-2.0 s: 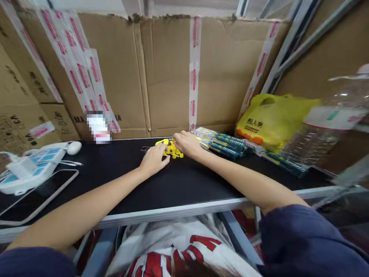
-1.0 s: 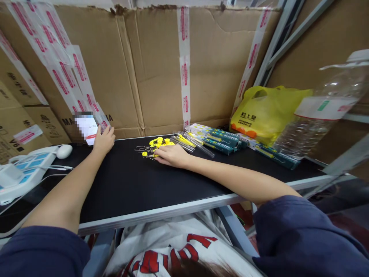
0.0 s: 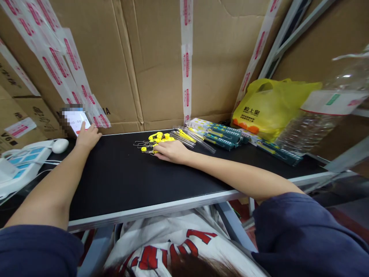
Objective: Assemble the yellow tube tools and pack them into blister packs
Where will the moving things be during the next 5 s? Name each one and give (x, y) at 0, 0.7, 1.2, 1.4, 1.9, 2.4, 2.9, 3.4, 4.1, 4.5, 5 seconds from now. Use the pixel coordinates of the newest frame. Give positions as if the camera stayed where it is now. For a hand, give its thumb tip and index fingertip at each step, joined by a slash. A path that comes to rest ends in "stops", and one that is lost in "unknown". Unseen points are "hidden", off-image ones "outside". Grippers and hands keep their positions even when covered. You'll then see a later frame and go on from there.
yellow tube tool handle: hidden hidden hidden hidden hidden (146, 136) (142, 141) (149, 150) (155, 152) (153, 152) (151, 151)
left hand: (98, 136)/(100, 140) (92, 136)/(92, 141) (115, 131)/(115, 132) (157, 153)/(154, 149) (146, 145)/(149, 145) (143, 141)/(147, 138) (143, 144)/(141, 143) (149, 152)/(149, 152) (151, 154)/(159, 149) (150, 153)/(156, 150) (150, 153)/(151, 150)
right hand: (155, 154)/(156, 151) (155, 155)/(157, 153) (157, 157)/(157, 154) (161, 156)/(156, 153) (171, 137)/(167, 138) (164, 144)/(164, 143) (170, 136)/(170, 136) (176, 147)/(173, 146) (175, 139)/(172, 136) (175, 141)/(171, 138) (170, 143)/(166, 140)

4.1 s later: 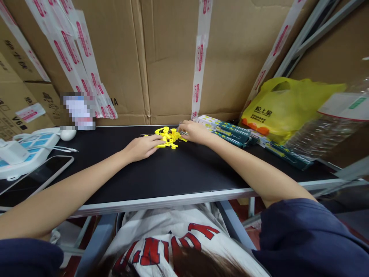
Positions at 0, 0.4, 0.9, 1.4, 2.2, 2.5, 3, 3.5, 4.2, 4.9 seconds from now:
yellow tube tool handle: (160, 146) (159, 146) (157, 145) (160, 144) (161, 144) (153, 143) (150, 144) (151, 142) (156, 144) (152, 126)
left hand: (157, 147)/(164, 143) (156, 146)/(161, 144) (156, 146)/(157, 143) (154, 144)/(154, 145) (157, 146)/(157, 145) (158, 145)/(158, 144) (157, 142)/(156, 142) (157, 141)/(155, 143) (162, 146)/(163, 142) (152, 131)/(151, 135)
right hand: (182, 135)/(178, 132) (181, 137)/(177, 133) (176, 138)/(172, 134) (174, 142)/(174, 138) (171, 146)/(167, 144) (168, 147)/(165, 141) (167, 146)/(166, 139) (165, 142)/(167, 138) (159, 156)/(164, 151) (165, 149)/(167, 146)

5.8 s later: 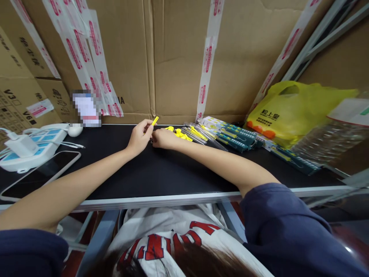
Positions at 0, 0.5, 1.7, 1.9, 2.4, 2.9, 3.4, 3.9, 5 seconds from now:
yellow tube tool handle: (154, 122) (154, 122) (160, 139) (159, 139) (161, 139) (164, 139) (160, 141) (161, 144) (164, 142)
left hand: (154, 126)/(156, 127) (153, 127)/(155, 127) (168, 140)/(161, 147) (167, 139)/(164, 145) (168, 141)/(163, 149) (168, 136)/(164, 146) (169, 139)/(165, 142) (171, 137)/(165, 141) (164, 143)/(165, 147)
right hand: (154, 144)/(154, 142) (151, 138)/(154, 140) (168, 141)/(172, 140) (169, 137)/(173, 138) (169, 149)/(171, 147) (168, 143)/(173, 146) (166, 144)/(170, 144) (165, 145)/(169, 145) (167, 144)/(175, 146)

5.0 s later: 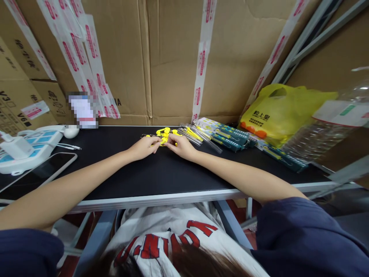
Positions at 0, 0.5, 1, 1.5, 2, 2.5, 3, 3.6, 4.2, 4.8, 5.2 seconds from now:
left hand: (161, 144)/(162, 147) (162, 145)/(159, 151) (161, 147)/(161, 152) (161, 149)/(157, 154) (162, 148)/(158, 153) (161, 148)/(162, 153) (161, 149)/(160, 155) (162, 149)/(160, 153) (162, 149)/(160, 153) (162, 149)/(161, 154) (163, 147)/(162, 150)

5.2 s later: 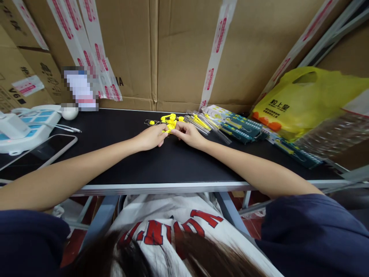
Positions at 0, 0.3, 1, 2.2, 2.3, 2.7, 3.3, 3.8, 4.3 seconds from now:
left hand: (167, 134)/(166, 137) (169, 137)/(168, 139) (166, 139)/(164, 142) (165, 136)/(161, 143) (166, 136)/(162, 143) (165, 137)/(165, 143) (164, 135)/(164, 141) (165, 136)/(164, 142) (166, 137)/(165, 139)

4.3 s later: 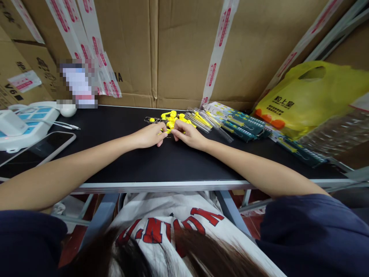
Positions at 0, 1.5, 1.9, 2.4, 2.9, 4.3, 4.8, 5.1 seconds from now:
yellow tube tool handle: (168, 132) (168, 132) (165, 137) (168, 132) (167, 131) (168, 132) (168, 135) (165, 139)

